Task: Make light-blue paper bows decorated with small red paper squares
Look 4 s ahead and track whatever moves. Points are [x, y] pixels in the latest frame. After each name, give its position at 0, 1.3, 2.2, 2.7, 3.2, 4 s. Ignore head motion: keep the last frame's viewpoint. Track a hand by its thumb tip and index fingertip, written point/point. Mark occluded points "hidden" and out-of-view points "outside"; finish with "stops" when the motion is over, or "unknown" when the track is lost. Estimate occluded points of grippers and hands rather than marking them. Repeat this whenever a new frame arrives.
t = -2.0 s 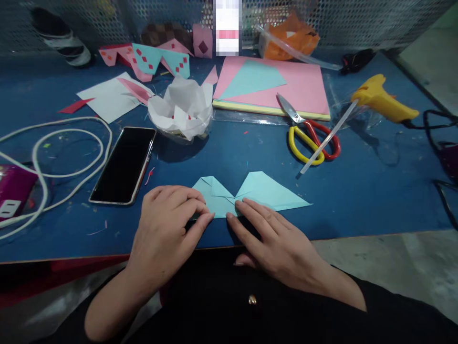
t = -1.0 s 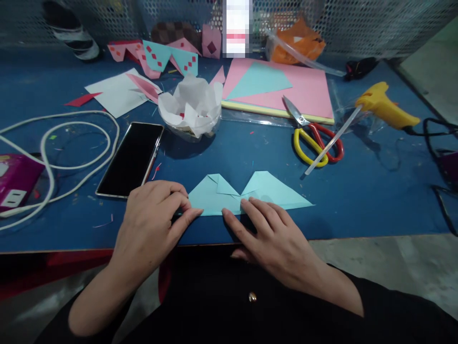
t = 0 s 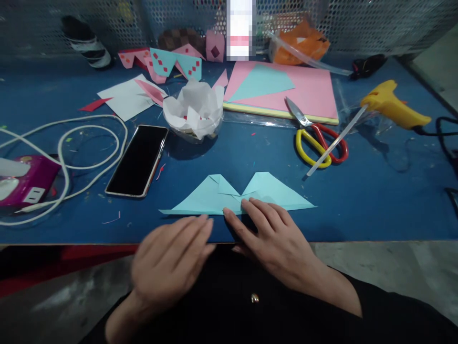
left hand: [199, 241]/[205, 224] [217, 243]/[221, 220] [219, 238]/[222, 214] [176, 229]/[183, 212] [225, 213]/[233, 206] [233, 209]/[237, 205]
right hand: [234, 241]/[225, 211] [238, 244]/[235, 207] [278, 237]/[282, 201] [306, 221]/[315, 200] [259, 214]/[251, 212] [254, 201]/[250, 203]

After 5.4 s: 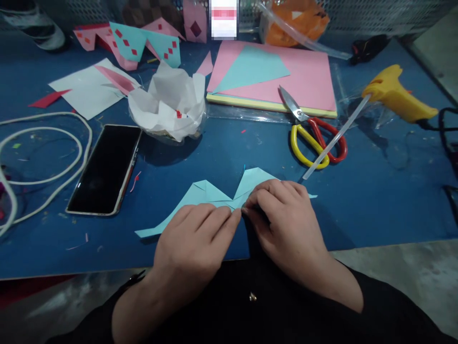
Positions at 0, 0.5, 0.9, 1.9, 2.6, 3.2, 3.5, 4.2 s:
light-blue folded paper with two peaks: [232, 204] [233, 201] [232, 200] [237, 193] [239, 192] [232, 204] stops
left hand: [230, 221]/[238, 210] [236, 228]/[246, 206] [246, 234]/[255, 202] [260, 235]/[269, 197] [263, 234]/[263, 198] [229, 226]/[229, 211] [211, 214]/[210, 223] [204, 215]/[199, 228]
right hand: [249, 204]/[249, 211] [260, 200]/[258, 206] [277, 195]/[277, 202] [302, 184]/[298, 193] [275, 233]/[270, 198] [240, 262]/[237, 214] [235, 262]/[230, 214] [226, 273]/[221, 219]

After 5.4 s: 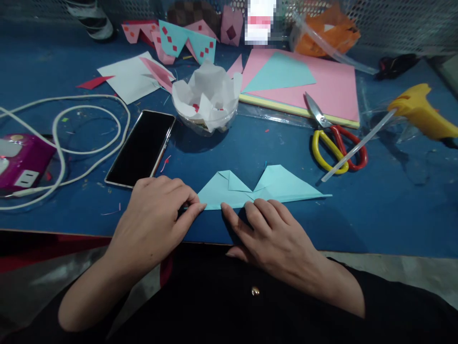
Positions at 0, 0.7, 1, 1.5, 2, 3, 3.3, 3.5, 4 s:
left hand: [203, 201]/[194, 212] [190, 203]/[182, 212] [189, 204]/[182, 214] [177, 206]/[174, 215] [163, 208]/[170, 203] [230, 237]/[233, 208] [216, 242]/[219, 205] [194, 235]/[197, 204] [210, 223]/[228, 206]
right hand: [227, 253]/[223, 205] [217, 254]/[215, 205] [213, 249]/[212, 206] [206, 243]/[197, 206] [196, 239]/[179, 207] [236, 253]/[232, 208] [267, 247]/[272, 196] [288, 241]/[300, 193] [292, 215]/[287, 194]

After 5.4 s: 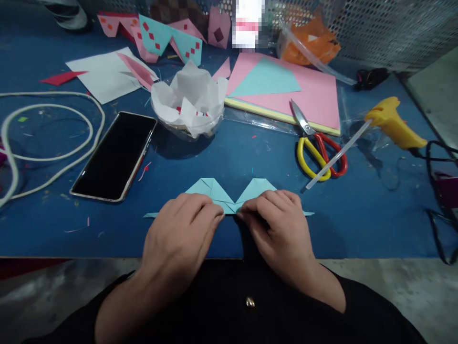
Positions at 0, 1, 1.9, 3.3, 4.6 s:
left hand: [219, 214]/[221, 215] [221, 217]/[233, 207] [247, 244]/[246, 209] [249, 246]/[244, 207] [249, 248]/[245, 207]
right hand: [243, 209]/[242, 216] [248, 203]/[242, 200] [279, 204]/[280, 203] [251, 248]/[244, 220] [315, 245]/[333, 206]

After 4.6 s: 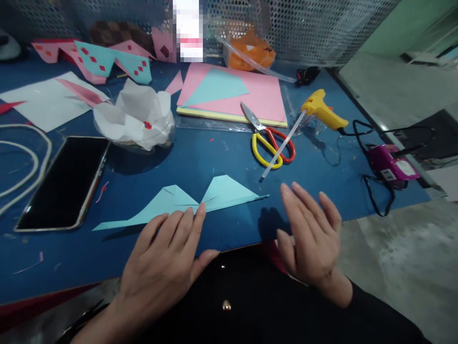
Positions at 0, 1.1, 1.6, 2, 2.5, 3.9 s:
light-blue folded paper with two peaks: [199, 206] [198, 210] [195, 208] [191, 208] [189, 210] [194, 209]
left hand: [216, 245]/[206, 208] [148, 214]/[147, 224] [128, 220]/[128, 228] [120, 222]/[122, 223] [170, 254]/[161, 225] [176, 262]/[167, 227]
right hand: [271, 227]/[273, 191] [191, 253]/[179, 219] [181, 254]/[167, 220] [177, 253]/[160, 220] [181, 252]/[165, 219] [190, 246]/[171, 218]

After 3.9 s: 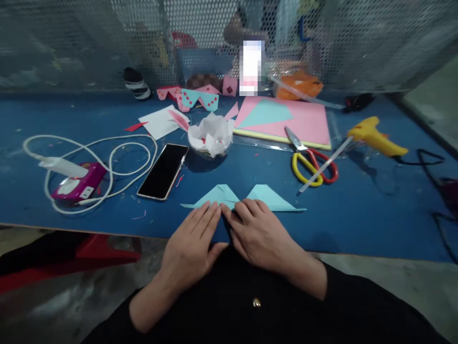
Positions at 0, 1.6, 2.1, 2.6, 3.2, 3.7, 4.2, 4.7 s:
light-blue folded paper with two peaks: [239, 203] [237, 194] [239, 192] [239, 193] [237, 195] [237, 196] stops
yellow hot glue gun: [372, 135] [372, 135] [372, 135] [370, 128] [282, 199] [281, 205] [279, 212] [275, 210]
left hand: [222, 238]/[219, 211] [199, 224]/[207, 195] [205, 211]/[215, 194] [225, 197]/[226, 196] [224, 198]/[229, 202] [224, 196]/[231, 206] stops
right hand: [232, 230]/[222, 206] [276, 224]/[274, 197] [362, 161]/[375, 129] [376, 142]/[377, 132] [276, 210]/[274, 206] [274, 213]/[278, 213] [270, 215]/[278, 223] [268, 214]/[279, 223]

